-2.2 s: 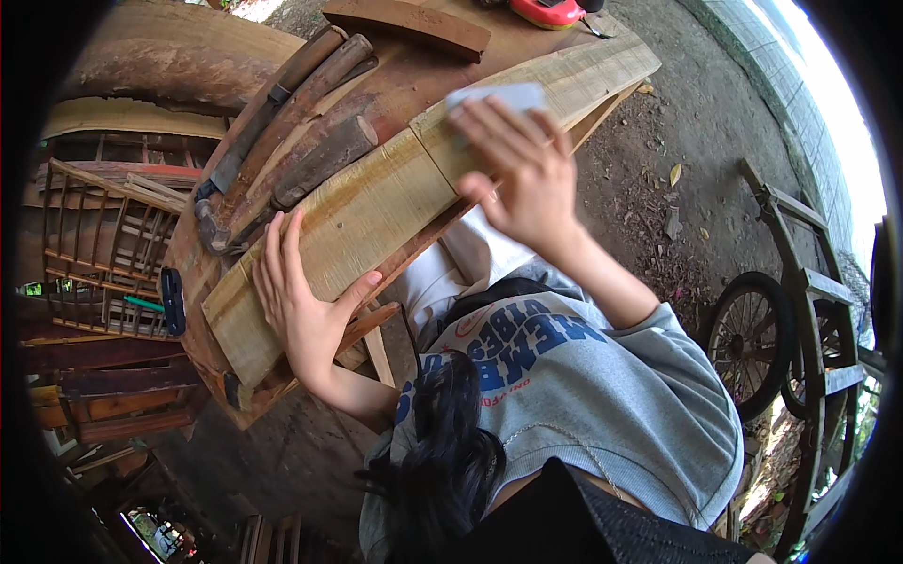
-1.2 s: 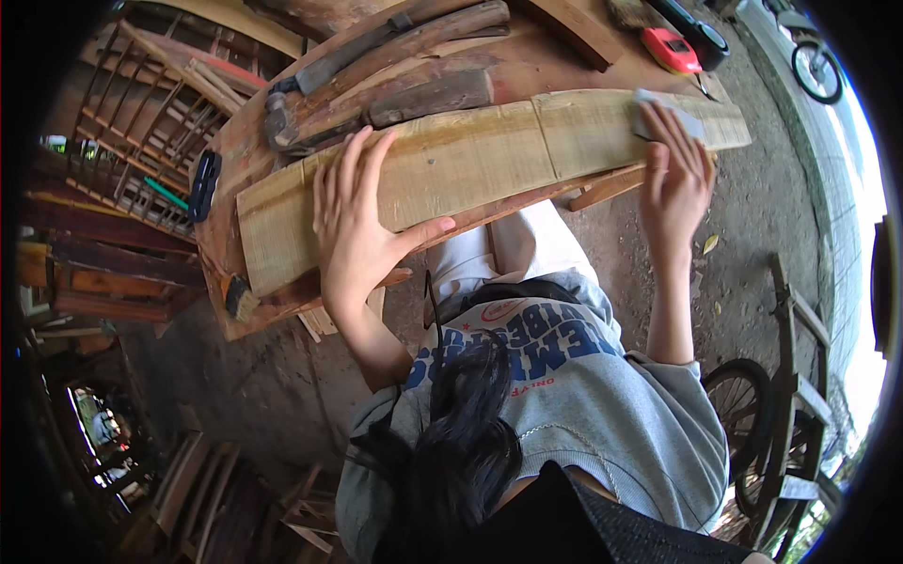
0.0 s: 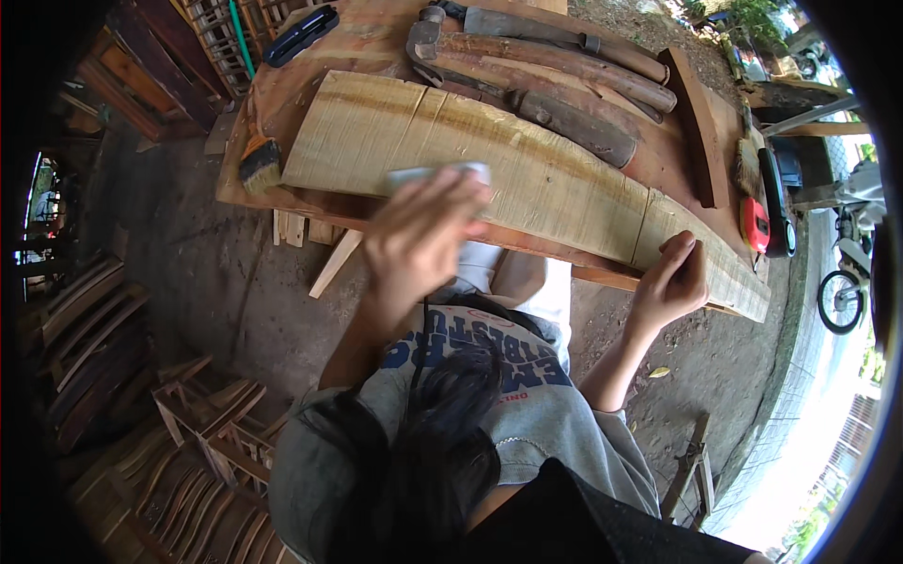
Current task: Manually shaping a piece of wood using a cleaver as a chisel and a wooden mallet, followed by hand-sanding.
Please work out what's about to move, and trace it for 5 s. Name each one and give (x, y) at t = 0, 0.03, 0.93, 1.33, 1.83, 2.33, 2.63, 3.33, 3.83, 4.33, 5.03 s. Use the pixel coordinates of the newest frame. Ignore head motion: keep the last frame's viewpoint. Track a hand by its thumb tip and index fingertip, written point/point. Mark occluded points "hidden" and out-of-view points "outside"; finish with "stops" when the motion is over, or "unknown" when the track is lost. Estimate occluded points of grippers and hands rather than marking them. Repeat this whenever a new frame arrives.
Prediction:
folded pale blue sandpaper: (439, 182) (479, 198) (400, 164) (283, 145) (244, 182) (233, 179) (242, 170) (530, 226) (426, 178) (477, 192) (326, 122)
left hand: (450, 200)/(453, 181) (501, 222)/(503, 204) (431, 182)/(433, 164) (274, 155)/(272, 141) (200, 199)/(226, 173) (209, 196)/(237, 191) (229, 183)/(238, 179) (551, 268)/(572, 249) (453, 200)/(456, 177) (498, 207)/(506, 195) (363, 130)/(344, 112)

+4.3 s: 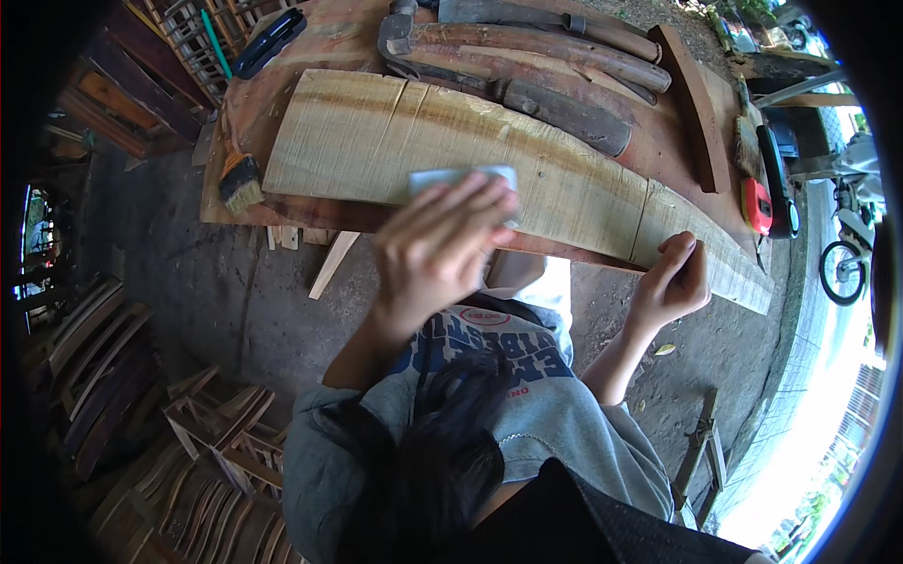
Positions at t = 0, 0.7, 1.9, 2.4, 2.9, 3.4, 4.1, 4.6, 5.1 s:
folded pale blue sandpaper: (464, 193) (298, 135) (433, 139) (373, 121) (374, 116) (348, 121) (483, 146) (482, 156) (407, 114)
left hand: (488, 208)/(496, 194) (339, 140)/(320, 121) (518, 189)/(458, 122) (471, 136)/(412, 91) (470, 133)/(426, 94) (433, 134)/(392, 99) (556, 201)/(494, 114) (538, 199)/(488, 124) (498, 142)/(423, 96)

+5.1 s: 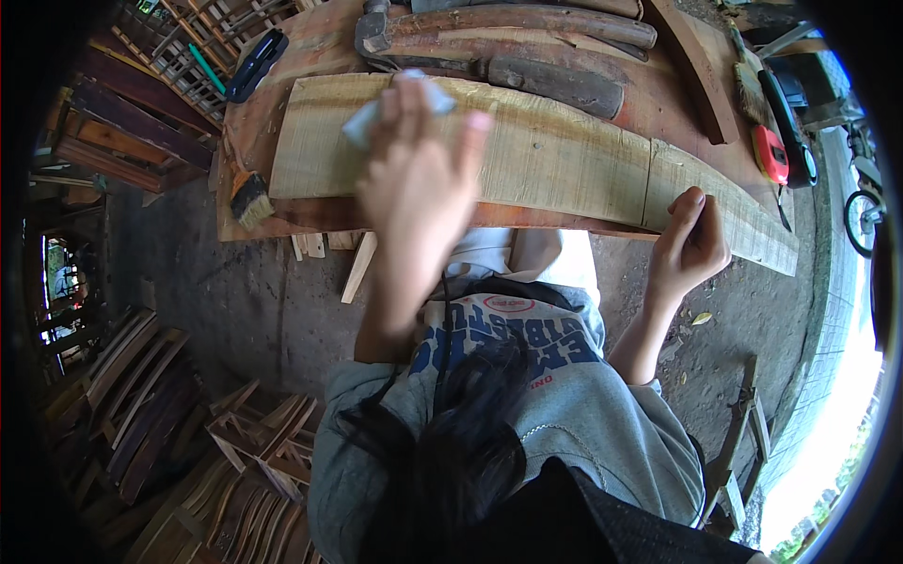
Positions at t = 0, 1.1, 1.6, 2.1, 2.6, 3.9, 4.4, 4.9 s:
folded pale blue sandpaper: (398, 111) (412, 119) (371, 123) (317, 137) (303, 156) (337, 144) stops
left hand: (482, 122)/(405, 91) (484, 141)/(420, 98) (417, 127)/(375, 97) (374, 127)/(348, 110) (333, 147)/(324, 124) (520, 329)/(510, 300) (507, 349)/(503, 311) (498, 348)/(510, 306)
right hand: (696, 186)/(679, 218) (697, 187)/(679, 219) (696, 187)/(678, 215) (700, 186)/(682, 215) (699, 188)/(682, 216) (545, 352)/(570, 336) (533, 349)/(539, 337) (528, 366)/(545, 332)

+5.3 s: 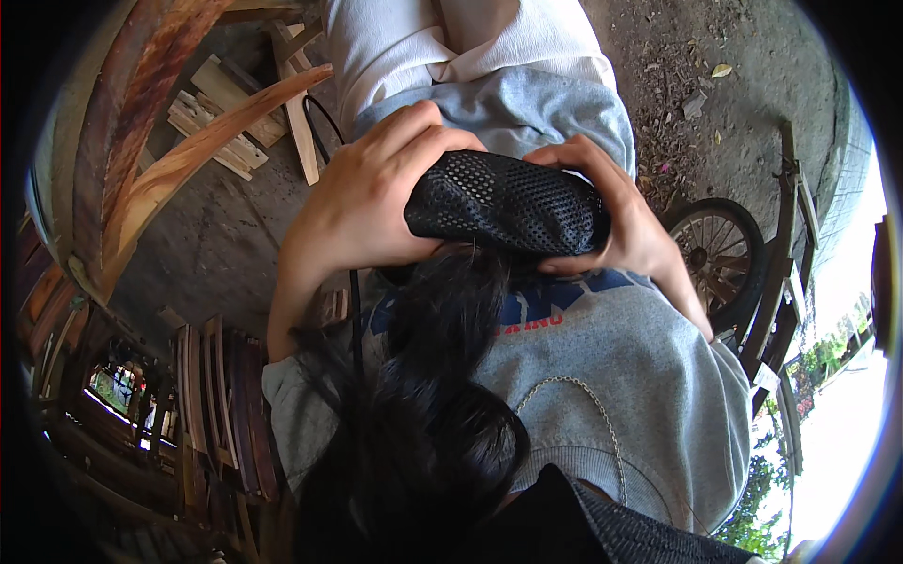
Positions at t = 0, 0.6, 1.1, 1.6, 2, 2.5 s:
left hand: (465, 228)/(480, 152) (472, 253)/(517, 228) (476, 252)/(523, 223) (467, 245)/(520, 235) (471, 244)/(521, 207) (467, 134)/(482, 87)
right hand: (546, 264)/(535, 156) (561, 240)/(508, 191) (565, 251)/(512, 189) (561, 257)/(510, 189) (564, 241)/(517, 174) (593, 88)/(582, 76)

